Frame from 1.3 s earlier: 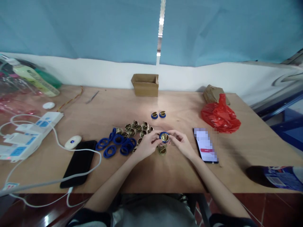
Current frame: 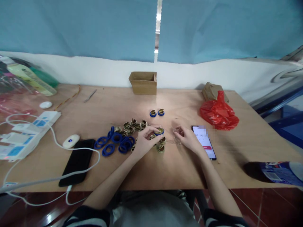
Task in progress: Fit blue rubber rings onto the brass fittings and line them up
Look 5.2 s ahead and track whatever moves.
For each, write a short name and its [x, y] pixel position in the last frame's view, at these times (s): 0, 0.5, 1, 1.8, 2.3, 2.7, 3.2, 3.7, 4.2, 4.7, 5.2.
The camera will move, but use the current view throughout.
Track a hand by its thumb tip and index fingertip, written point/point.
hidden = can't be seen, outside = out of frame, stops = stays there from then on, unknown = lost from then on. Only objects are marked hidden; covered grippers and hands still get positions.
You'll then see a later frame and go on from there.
blue rubber ring: [160, 132] [160, 133] [160, 133] [160, 134] [162, 135] [163, 137] stops
brass fitting: [160, 131] [160, 132] [160, 132] [160, 132] [162, 134] [163, 136] [165, 139] [165, 139] [164, 139] [163, 138] [162, 138]
left hand: [162, 136]/[159, 134] [163, 137]/[159, 133] [163, 137]/[160, 134] [163, 137]/[159, 133] [165, 141]/[160, 126] [166, 143]/[163, 129] [168, 146]/[166, 131] [167, 144]/[167, 132] [167, 145]/[165, 131] stops
right hand: [174, 132]/[174, 130] [170, 131]/[171, 132] [168, 131]/[171, 132] [171, 128]/[170, 133] [173, 128]/[173, 133] [170, 134]/[171, 137] [170, 135]/[172, 138] [167, 137]/[169, 139] [168, 138]/[170, 139] [166, 140]/[169, 140] [166, 140]/[169, 140]

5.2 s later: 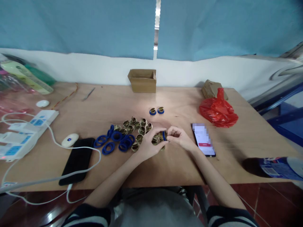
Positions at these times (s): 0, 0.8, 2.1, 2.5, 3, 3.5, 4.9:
left hand: [166, 142]/[165, 131] [163, 137]/[167, 129] [161, 139]/[166, 132] [161, 140]/[166, 134] [161, 141]/[166, 135] [161, 142]/[167, 138] [165, 141]/[159, 131]

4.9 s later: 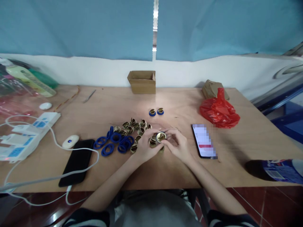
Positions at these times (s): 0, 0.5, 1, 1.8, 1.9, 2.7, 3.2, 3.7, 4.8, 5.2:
blue rubber ring: [161, 137] [161, 139] [162, 139] [164, 138] [163, 137] [160, 138] [169, 130] [169, 112] stops
brass fitting: [161, 137] [163, 138] [163, 138] [162, 139] [161, 138] [161, 137] [170, 128] [170, 109] stops
left hand: [163, 142]/[158, 132] [166, 146]/[159, 131] [167, 145]/[159, 131] [164, 143]/[166, 134] [163, 142]/[164, 132] [162, 140]/[164, 131] [162, 140]/[164, 137] [164, 143]/[166, 141] [161, 131]/[164, 130] [151, 135]/[153, 129]
right hand: [162, 141]/[165, 136] [162, 136]/[165, 135] [166, 134]/[167, 135] [167, 134]/[168, 134] [167, 135]/[168, 135] [165, 137]/[163, 138] [173, 127]/[172, 131] [173, 108]/[171, 107] [169, 126]/[166, 129] [167, 132]/[164, 128]

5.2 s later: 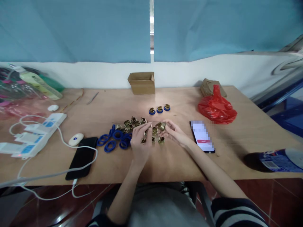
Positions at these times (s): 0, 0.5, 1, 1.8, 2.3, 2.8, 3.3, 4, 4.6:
blue rubber ring: hidden [119, 136] [159, 124] [162, 126] [160, 127] [160, 129] [161, 125] stops
left hand: [150, 129]/[151, 124] [123, 137]/[123, 137] [159, 128]/[157, 116] [159, 132]/[157, 119] [156, 129]/[160, 125] [157, 130]/[161, 128] [158, 129]/[161, 126] [157, 129]/[159, 129] [156, 129]/[159, 126]
right hand: [165, 127]/[162, 123] [163, 125]/[162, 123] [165, 126]/[163, 120] [165, 123]/[159, 124] [162, 126]/[160, 128] [162, 128]/[161, 131] [164, 123]/[163, 125] stops

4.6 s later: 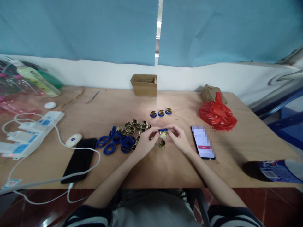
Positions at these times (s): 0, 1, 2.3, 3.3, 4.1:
blue rubber ring: [163, 130] [160, 134] [164, 139] [162, 136] [162, 137]
thin wire clip: hidden hidden [173, 128] [166, 133] hidden
left hand: [158, 133]/[161, 130] [162, 139]/[162, 128] [166, 146]/[165, 135] [163, 142]/[163, 131] [165, 142]/[164, 132]
right hand: [167, 131]/[165, 130] [170, 132]/[173, 129] [171, 126]/[171, 129] [166, 130]/[166, 134] [164, 132]/[165, 138]

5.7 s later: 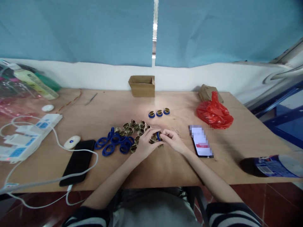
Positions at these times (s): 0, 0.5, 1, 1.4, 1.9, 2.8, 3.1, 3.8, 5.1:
blue rubber ring: [159, 137] [157, 134] [157, 133] [159, 134] [160, 134] [170, 124] [173, 119] stops
brass fitting: [157, 137] [158, 134] [158, 134] [160, 134] [157, 134] [171, 123] [174, 118] stops
brass fitting: [160, 145] [160, 145] [160, 145] [160, 145] [160, 145] [160, 145] [160, 145] [162, 141] [157, 134]
left hand: [164, 141]/[161, 131] [160, 137]/[160, 130] [157, 134]/[161, 131] [161, 137]/[159, 129] [160, 136]/[160, 130] [160, 138]/[163, 132] [161, 140]/[165, 138] [164, 143]/[165, 137] [157, 133]/[159, 128]
right hand: [160, 135]/[164, 141] [161, 132]/[162, 138] [161, 132]/[163, 137] [162, 131]/[164, 134] [164, 137]/[162, 131] [172, 122]/[173, 124] [173, 121]/[174, 115] [170, 130]/[168, 129] [170, 124]/[172, 127]

